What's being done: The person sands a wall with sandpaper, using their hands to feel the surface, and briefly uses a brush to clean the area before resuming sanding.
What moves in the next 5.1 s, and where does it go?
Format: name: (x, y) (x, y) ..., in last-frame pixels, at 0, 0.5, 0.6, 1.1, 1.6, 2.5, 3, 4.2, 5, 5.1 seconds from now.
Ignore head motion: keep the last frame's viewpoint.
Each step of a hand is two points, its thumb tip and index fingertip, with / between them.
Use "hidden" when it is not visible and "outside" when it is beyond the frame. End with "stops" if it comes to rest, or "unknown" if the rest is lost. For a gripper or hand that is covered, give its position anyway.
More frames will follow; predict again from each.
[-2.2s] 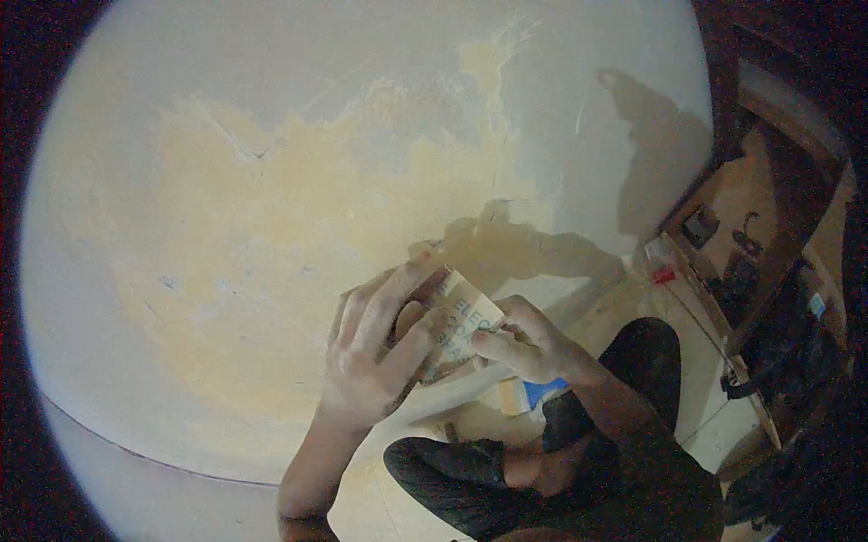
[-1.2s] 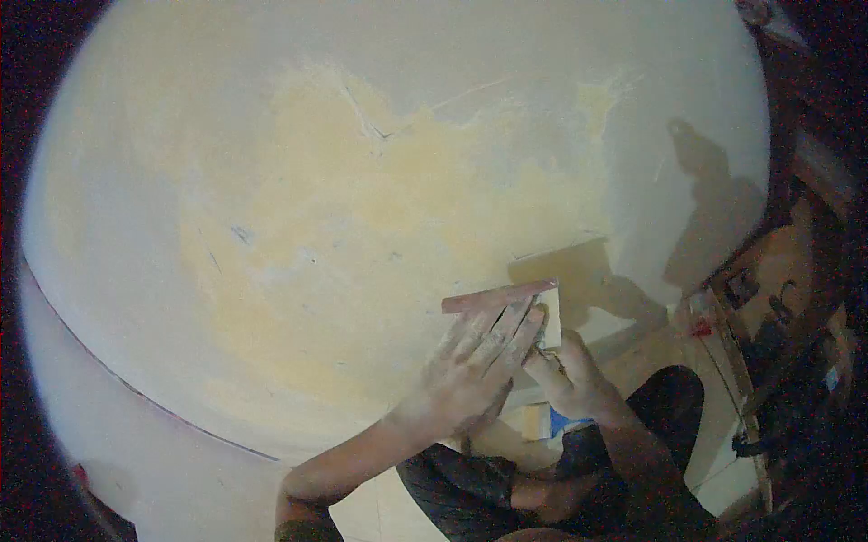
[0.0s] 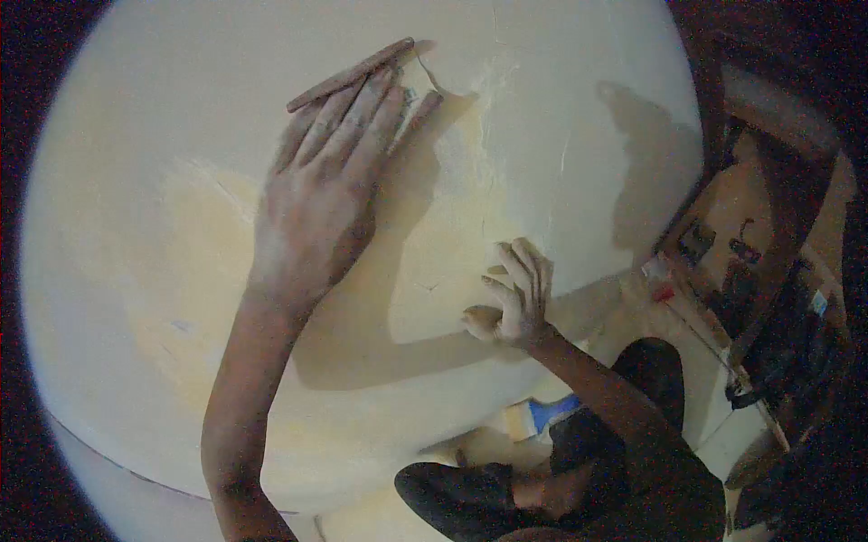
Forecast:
folded reddish-brown sandpaper with printed backing: (369, 108) (346, 102) (361, 127) (372, 105) (404, 214) (378, 231) (268, 152) (393, 188) (352, 153) (386, 135)
left hand: (361, 171)/(406, 88) (339, 175)/(383, 87) (361, 197)/(400, 120) (439, 228)/(433, 113) (428, 301)/(423, 193) (375, 334)/(378, 209) (333, 294)/(316, 151) (425, 307)/(422, 171) (422, 295)/(387, 133) (430, 282)/(420, 116)
right hand: (463, 316)/(480, 280) (461, 313)/(481, 274) (461, 312)/(480, 273) (468, 309)/(486, 273) (467, 306)/(489, 275) (477, 308)/(499, 279) (468, 299)/(491, 265) (466, 297)/(485, 269) stops

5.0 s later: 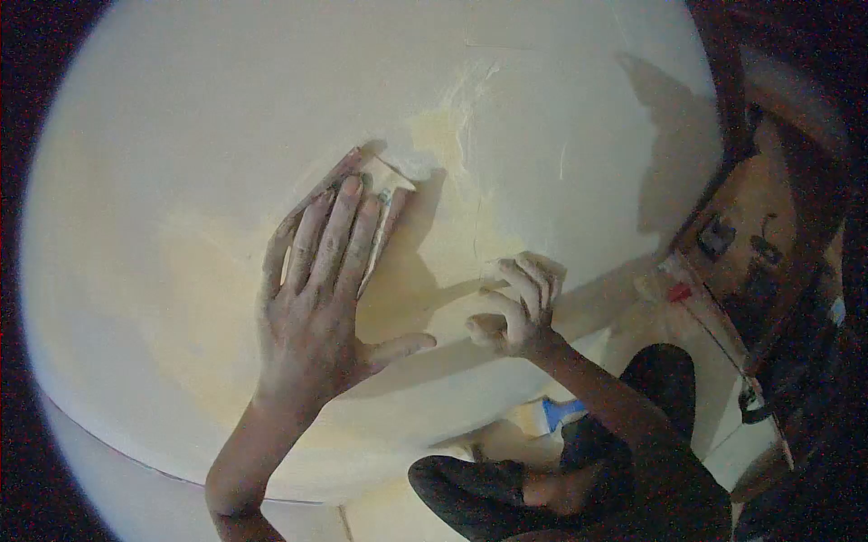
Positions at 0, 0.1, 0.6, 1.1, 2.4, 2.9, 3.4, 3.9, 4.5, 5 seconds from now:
folded reddish-brown sandpaper with printed backing: (350, 217) (379, 196) (452, 134) (416, 212) (441, 123) (455, 140) (433, 180) (375, 142) (240, 258) (440, 418)
left hand: (426, 333)/(379, 198) (433, 321)/(408, 178) (480, 258)/(478, 119) (465, 332)/(450, 195) (504, 230)/(474, 96) (467, 265)/(490, 125) (482, 305)/(469, 158) (459, 278)/(410, 123) (300, 318)/(250, 246) (442, 449)/(419, 420)
right hand: (468, 322)/(483, 292) (469, 323)/(484, 296) (469, 315)/(482, 289) (467, 322)/(483, 293) (464, 313)/(483, 278) (471, 311)/(491, 277) (477, 312)/(501, 277) (487, 308)/(514, 274) (476, 302)/(510, 260) (441, 457)/(402, 364)

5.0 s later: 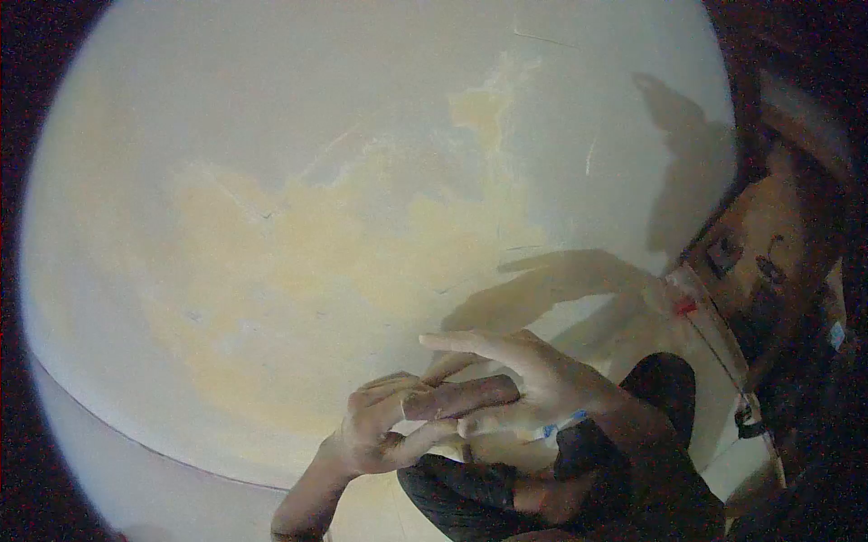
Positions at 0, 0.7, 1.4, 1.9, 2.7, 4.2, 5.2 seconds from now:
folded reddish-brown sandpaper with printed backing: (458, 401) (510, 243) (461, 191) (288, 114) (235, 131) (246, 161) (198, 137)
left hand: (456, 432)/(439, 404) (259, 324)/(199, 315) (350, 346)/(273, 364) (365, 356)/(271, 373) (379, 375)/(292, 371) (386, 375)/(300, 372) (389, 382)/(303, 375)
right hand: (461, 435)/(427, 350) (504, 293)/(494, 252) (445, 260)/(423, 169) (325, 236)/(286, 116) (289, 242)/(235, 132) (296, 257)/(237, 141) (263, 239)/(192, 129)

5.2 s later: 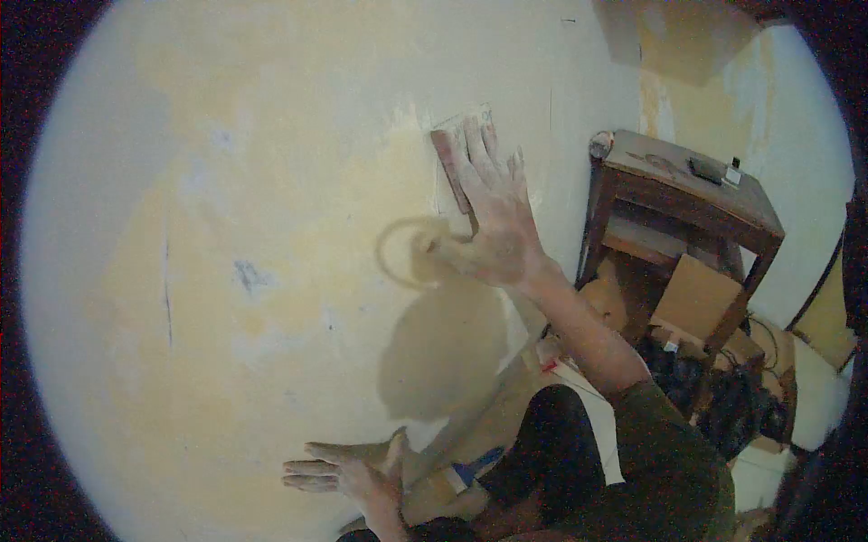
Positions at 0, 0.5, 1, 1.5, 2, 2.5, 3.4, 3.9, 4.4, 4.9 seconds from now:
folded reddish-brown sandpaper with printed backing: (465, 159) (474, 224) (443, 164) (391, 63) (399, 49) (395, 49) outside outside outside (351, 38)
left hand: (399, 438)/(299, 448) (398, 435)/(295, 447) (396, 437)/(294, 447) (388, 432)/(298, 440) (393, 436)/(299, 435) (397, 437)/(299, 440) (398, 432)/(301, 441) (262, 332)/(133, 323) (202, 114)/(166, 36) (194, 140)/(161, 57)
right hand: (423, 260)/(447, 142) (424, 283)/(443, 189) (402, 263)/(413, 147) (330, 145)/(376, 22) (333, 115)/(376, 12) (329, 91)/outside (350, 45)/outside (355, 11)/outside (342, 45)/outside (294, 136)/(320, 7)

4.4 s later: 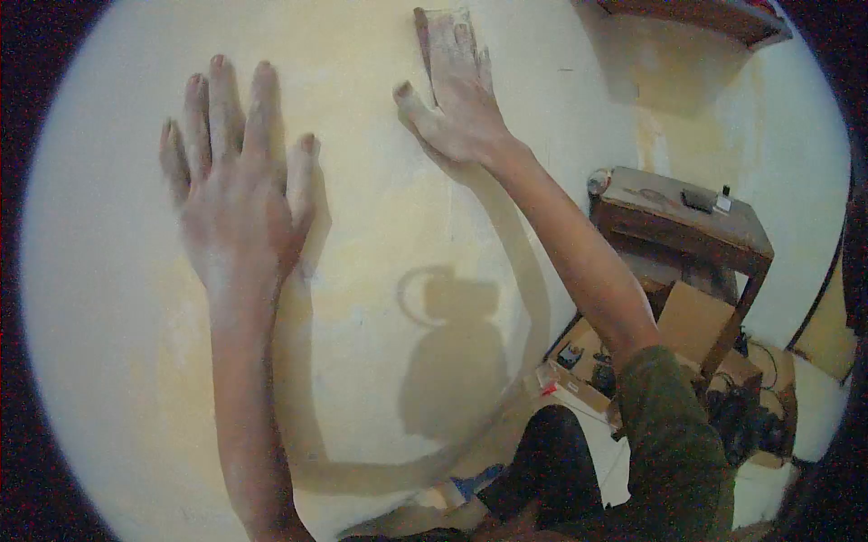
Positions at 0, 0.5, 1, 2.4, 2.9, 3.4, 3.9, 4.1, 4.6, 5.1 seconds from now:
folded reddish-brown sandpaper with printed backing: (445, 46) (403, 98) hidden (389, 108) (419, 68) (463, 52) (433, 62) (430, 155) (428, 142) (387, 194)
left hand: (289, 139)/(263, 69) (285, 158)/(263, 87) (289, 201)/(263, 129) (276, 209)/(266, 138) (278, 203)/(266, 134) (284, 197)/(274, 128) unknown
right hand: (390, 99)/(426, 17) (354, 167)/(380, 70) unknown

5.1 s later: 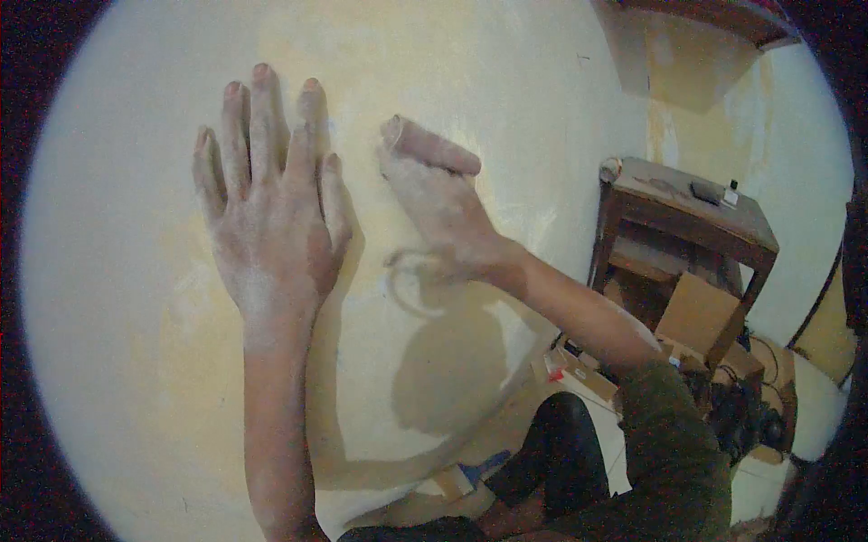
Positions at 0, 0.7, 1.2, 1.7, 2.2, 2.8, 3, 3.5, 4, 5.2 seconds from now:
folded reddish-brown sandpaper with printed backing: (427, 152) (452, 107) (447, 130) (424, 142) (416, 165) (458, 68) (455, 106) (436, 135) (444, 130) (434, 152)
left hand: (312, 159)/(310, 82) (318, 145)/(317, 70) (313, 149)/(321, 71) (313, 153)/(311, 74) (310, 150)/(283, 74) (300, 144)/(285, 63) (308, 144)/(284, 70) (307, 148)/(284, 75) stops
right hand: (385, 241)/(385, 147) (425, 204)/(409, 120) (425, 217)/(407, 143) (407, 231)/(383, 151) (415, 251)/(373, 190) (422, 159)/(415, 83) (413, 197)/(416, 117) (396, 247)/(392, 157) (403, 235)/(409, 153) (416, 249)/(401, 161)

